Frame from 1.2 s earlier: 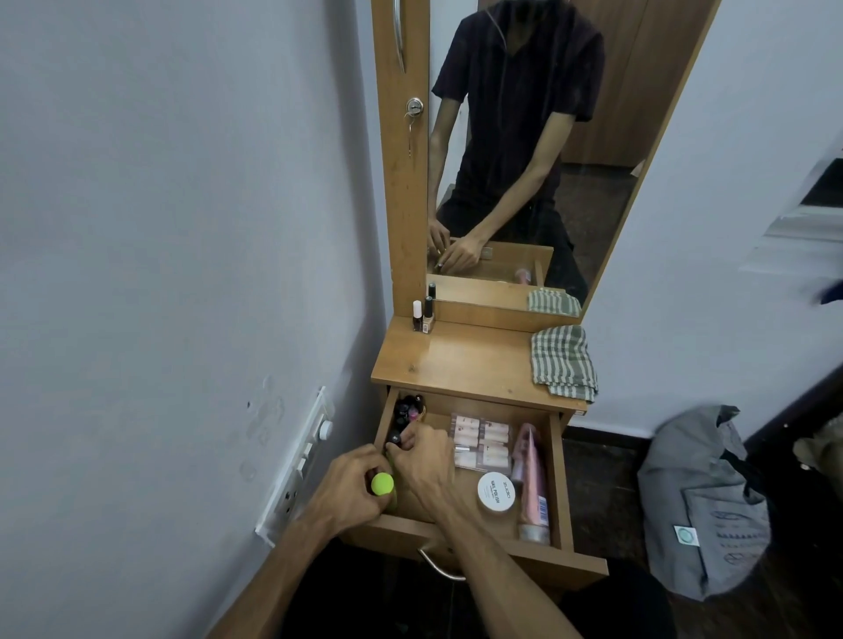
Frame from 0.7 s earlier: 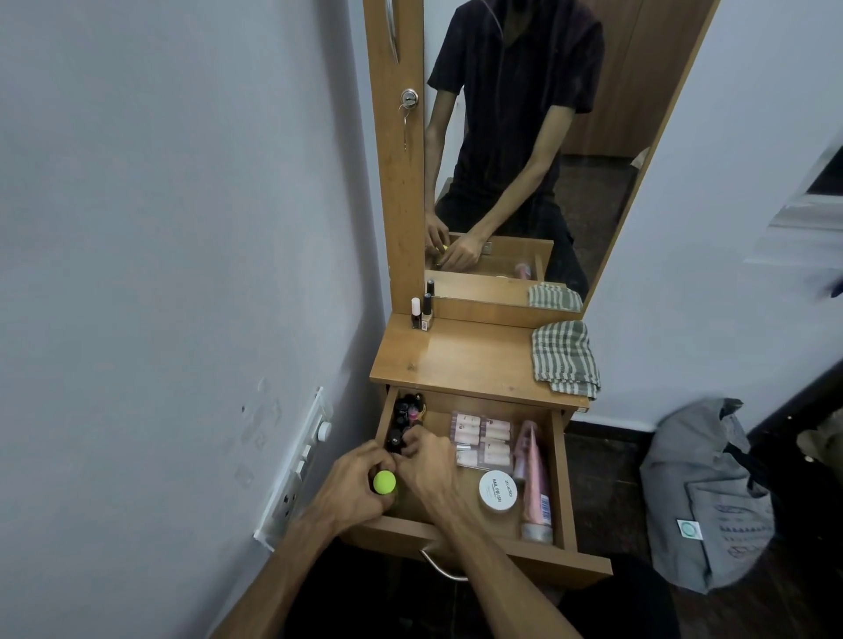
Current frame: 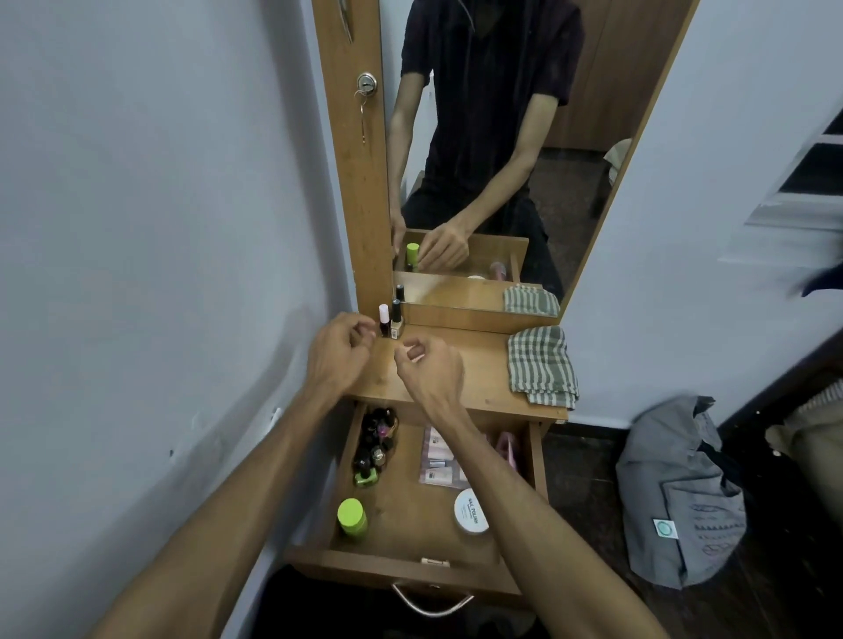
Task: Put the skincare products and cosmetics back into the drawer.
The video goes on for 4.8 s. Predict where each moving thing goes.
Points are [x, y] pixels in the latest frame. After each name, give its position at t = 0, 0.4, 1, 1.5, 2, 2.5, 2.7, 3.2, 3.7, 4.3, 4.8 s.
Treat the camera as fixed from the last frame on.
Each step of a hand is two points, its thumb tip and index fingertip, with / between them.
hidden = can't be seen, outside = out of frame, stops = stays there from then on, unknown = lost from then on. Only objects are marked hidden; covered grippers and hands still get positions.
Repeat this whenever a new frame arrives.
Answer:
dark nail polish bottle with white cap: [385, 321] [385, 320] [385, 338] [383, 425] [359, 498] [360, 498] [362, 499] [360, 509] [358, 521] stops
pale nail polish bottle with black cap: [396, 320] [399, 306] [400, 332] [401, 424] [381, 502] hidden hidden hidden [379, 518] stops
left hand: [370, 336]/[377, 329] [385, 314]/[389, 302] [384, 335]/[381, 333] [383, 421]/[377, 418] [362, 490]/[359, 486] [366, 492]/[361, 485] [362, 493]/[362, 485] [359, 498]/[364, 489] [351, 507]/[347, 505] [314, 538]/[316, 518] [317, 541]/[301, 533]
right hand: [400, 347]/[401, 345] [388, 302]/[400, 294] [397, 321]/[400, 317] [396, 403]/[402, 403] [377, 476]/[383, 473] [375, 489]/[372, 474] [378, 492]/[371, 472] [381, 497]/[373, 472] [415, 506]/[409, 500] [519, 550]/[522, 535] [562, 581]/[582, 568]

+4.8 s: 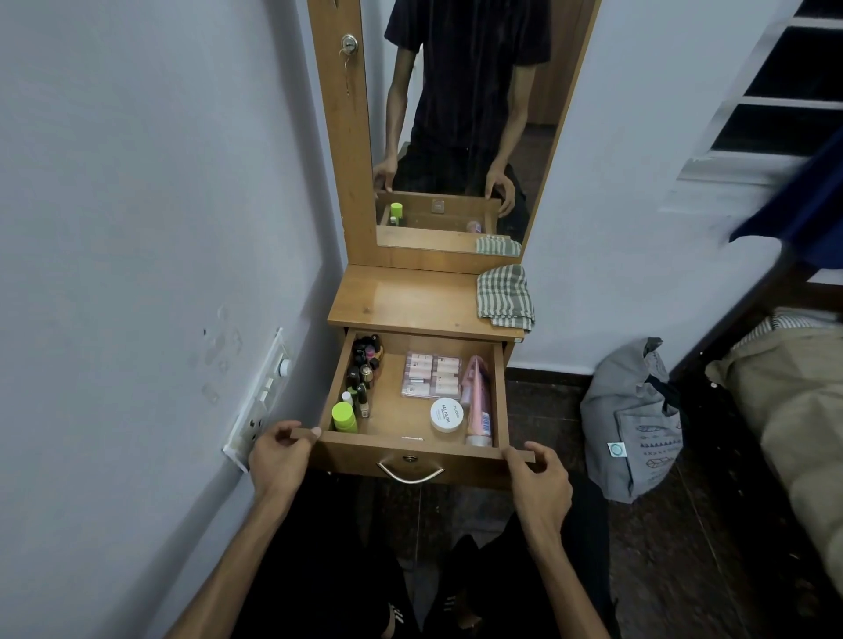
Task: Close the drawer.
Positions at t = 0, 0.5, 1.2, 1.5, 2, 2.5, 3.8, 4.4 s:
wooden drawer with metal handle: [412, 427] [415, 412] [420, 385] [421, 380] [421, 368] [423, 363] [425, 344] [425, 344]
left hand: [316, 427]/[303, 424] [322, 404]/[305, 402] [335, 374]/[317, 375] [336, 366]/[319, 372] [342, 350]/[329, 368] [344, 355]/[340, 357] [357, 303]/[356, 318] [384, 332]/[393, 322]
right hand: [511, 448]/[527, 442] [505, 422]/[527, 428] [506, 387]/[525, 398] [505, 378]/[525, 389] [503, 361]/[521, 379] [515, 365]/[509, 374] [508, 317]/[513, 331] [474, 322]/[470, 321]

